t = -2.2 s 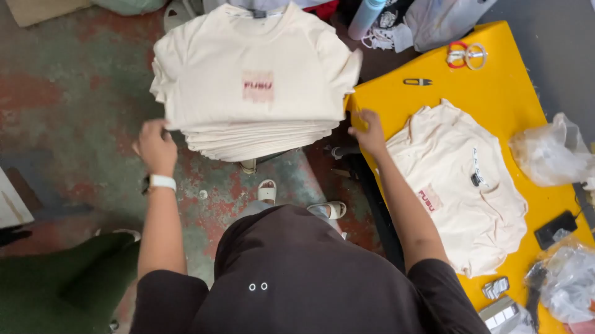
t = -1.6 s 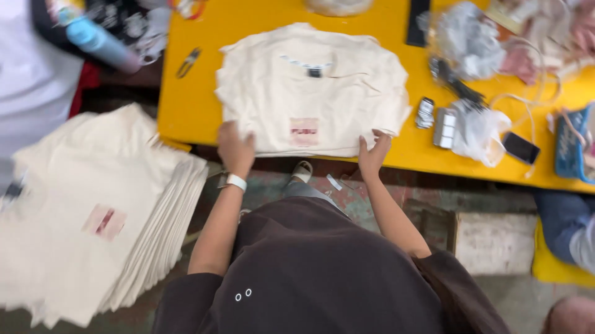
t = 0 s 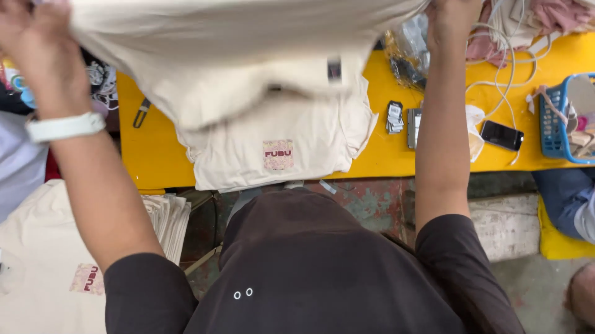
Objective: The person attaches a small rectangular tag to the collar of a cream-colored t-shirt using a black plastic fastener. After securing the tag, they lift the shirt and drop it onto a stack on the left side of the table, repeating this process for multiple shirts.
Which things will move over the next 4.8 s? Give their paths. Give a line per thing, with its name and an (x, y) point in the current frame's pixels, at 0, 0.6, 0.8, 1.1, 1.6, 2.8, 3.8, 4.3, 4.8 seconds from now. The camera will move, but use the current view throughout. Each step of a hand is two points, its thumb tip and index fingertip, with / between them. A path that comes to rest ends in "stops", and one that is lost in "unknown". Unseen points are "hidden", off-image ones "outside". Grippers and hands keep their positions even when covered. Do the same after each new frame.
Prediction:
cream FUBU t-shirt: (256, 46) (263, 121) stops
small barcode tag: (394, 114) (393, 110) (392, 111) (356, 144) (354, 152) (354, 156) (351, 160) (360, 155) (370, 121)
long black and white tag: (419, 129) (419, 129) (419, 129) (419, 129) (413, 130) (416, 124) (419, 121) (429, 131) (367, 130)
left hand: (56, 5)/outside (223, 152)/(221, 141) (296, 142)/(298, 133) (362, 130)/(359, 137) (362, 142)/(360, 143) (360, 150)/(361, 150) (357, 153)/(357, 153) (366, 149)/(363, 149) (373, 115)/(371, 113)
right hand: (423, 3)/outside (382, 118)/(397, 106) (382, 117)/(393, 110) (358, 145)/(364, 143) (421, 130)/(425, 131) (427, 125)/(429, 121) (406, 127)/(426, 122) (431, 128)/(435, 130) (441, 101)/(442, 96)

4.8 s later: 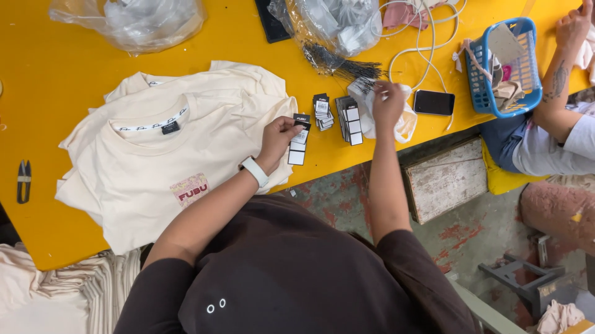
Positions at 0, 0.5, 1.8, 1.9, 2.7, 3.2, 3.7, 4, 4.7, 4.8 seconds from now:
small barcode tag: (300, 133) (295, 132) (298, 157) (290, 144) (151, 179) (144, 187) (157, 175) (165, 169) (181, 155) (185, 154)
long black and white tag: (298, 144) (293, 143) (295, 171) (292, 153) (159, 191) (147, 199) (159, 189) (166, 183) (181, 171) (185, 170)
black plastic fastener: hidden (374, 77) (388, 77) (355, 92) (209, 152) (155, 168) (143, 173) (177, 173) (180, 125) (181, 123)
left hand: (302, 127)/(299, 124) (297, 125)/(294, 123) (298, 150)/(294, 152) (288, 133)/(285, 135) (146, 172)/(145, 173) (138, 178)/(137, 179) (140, 181)/(140, 184) (172, 180)/(173, 183) (170, 140)/(166, 132) (172, 132)/(170, 130)
right hand: (372, 91)/(370, 86) (377, 78)/(378, 77) (396, 61)/(400, 74) (361, 89)/(364, 98) (237, 157)/(236, 146) (159, 168)/(155, 169) (153, 171)/(148, 173) (187, 174)/(181, 169) (195, 120)/(186, 117) (196, 122)/(187, 116)

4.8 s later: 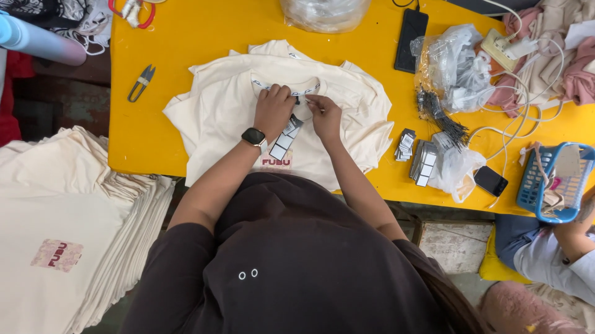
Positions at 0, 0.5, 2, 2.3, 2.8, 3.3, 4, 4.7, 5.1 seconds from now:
small barcode tag: (292, 126) (298, 130) (288, 121) (288, 119) (288, 119) (287, 115) stops
black plastic fastener: (301, 99) (298, 101) (284, 98) stops
left hand: (292, 103)/(291, 101) (294, 103)/(293, 104) (279, 100)/(284, 101) (276, 101)/(287, 102) (280, 101)/(286, 102) (276, 99)/(272, 97) (281, 103)/(279, 98) stops
right hand: (311, 103)/(308, 95) (305, 106)/(299, 92) (282, 93)/(276, 89) (283, 97)/(277, 86) (283, 99)/(276, 90) (286, 94)/(286, 91) (282, 97)/(280, 98) stops

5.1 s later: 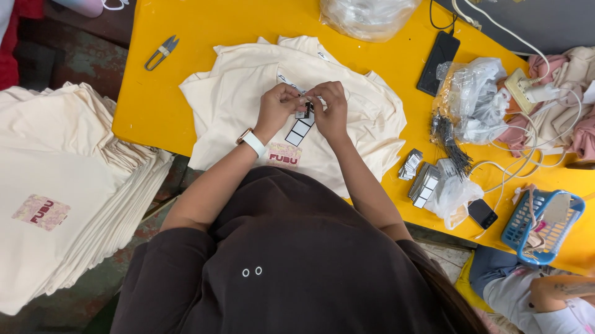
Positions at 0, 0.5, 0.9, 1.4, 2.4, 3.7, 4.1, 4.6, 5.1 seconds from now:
cream FUBU t-shirt: (293, 121) (293, 121) (293, 121) (300, 130) (301, 109) outside (30, 161) stops
cream FUBU t-shirt: hidden hidden hidden hidden (296, 146) (296, 146) (296, 146) (302, 141) (297, 130)
small barcode tag: (303, 111) (305, 112) (310, 114) (317, 116) hidden hidden hidden hidden hidden
small barcode tag: hidden hidden hidden hidden hidden hidden hidden (405, 193) (423, 173)
left hand: (305, 100)/(301, 97) (301, 98)/(302, 98) (304, 100)/(308, 101) (197, 121)/(193, 129) (129, 163)/(80, 165) outside (13, 326)/(0, 326) (199, 176)/(206, 172) (259, 155)/(255, 149)
right hand: (308, 93)/(307, 95) (307, 95)/(305, 94) (304, 94)/(302, 93) (403, 149)/(399, 155) (494, 116)/(523, 105) outside (160, 173)/(150, 172) (309, 187)/(307, 182) (408, 173)/(425, 170)

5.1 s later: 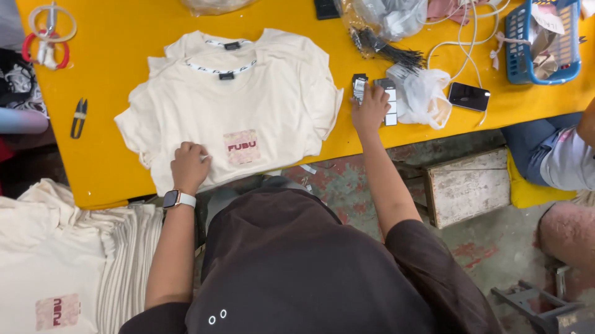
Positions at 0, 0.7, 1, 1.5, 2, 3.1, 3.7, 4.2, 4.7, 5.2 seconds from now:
small barcode tag: (359, 87) (315, 112) (320, 115) (355, 99) (335, 81) (269, 85) hidden hidden (207, 99) (207, 97)
long black and white tag: (389, 104) (389, 104) (386, 109) (365, 105) (320, 114) (269, 106) hidden hidden (218, 121) (220, 122)
black plastic fastener: hidden hidden hidden hidden (419, 65) (286, 81) (235, 110) (241, 113) (230, 76) (224, 82)
left hand: (209, 159)/(204, 157) (314, 116)/(310, 118) (316, 119)/(316, 118) (347, 106)/(346, 103) (325, 100)/(325, 90) (271, 88)/(264, 81) (231, 119)/(232, 114) (233, 129)/(237, 125) (219, 102)/(213, 98) (220, 101)/(215, 98)
right hand: (352, 98)/(366, 86) (370, 103)/(373, 98) (391, 100)/(395, 101) (373, 103)/(379, 82) (427, 54)/(428, 70) (289, 82)/(287, 80) (243, 107)/(242, 106) (240, 101)/(239, 98) (235, 76)/(229, 69) (233, 84)/(234, 69)

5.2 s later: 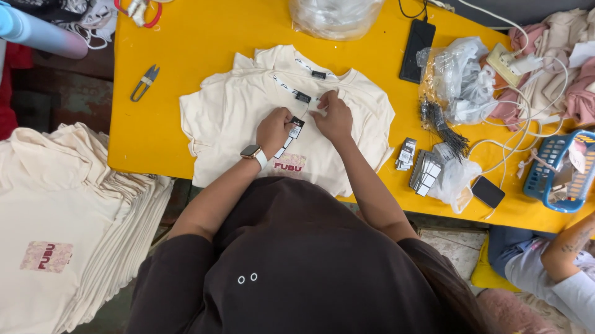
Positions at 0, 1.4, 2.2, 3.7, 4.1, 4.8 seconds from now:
cream FUBU t-shirt: (290, 130) (290, 130) (290, 130) (287, 166) (118, 301) outside
left hand: (294, 124)/(291, 119) (299, 110)/(300, 107) (301, 112)/(301, 112) (143, 214)/(98, 206) outside outside
right hand: (313, 114)/(322, 102) (311, 104)/(314, 93) (305, 111)/(304, 111) (443, 148)/(476, 133) (247, 187)/(242, 175) outside

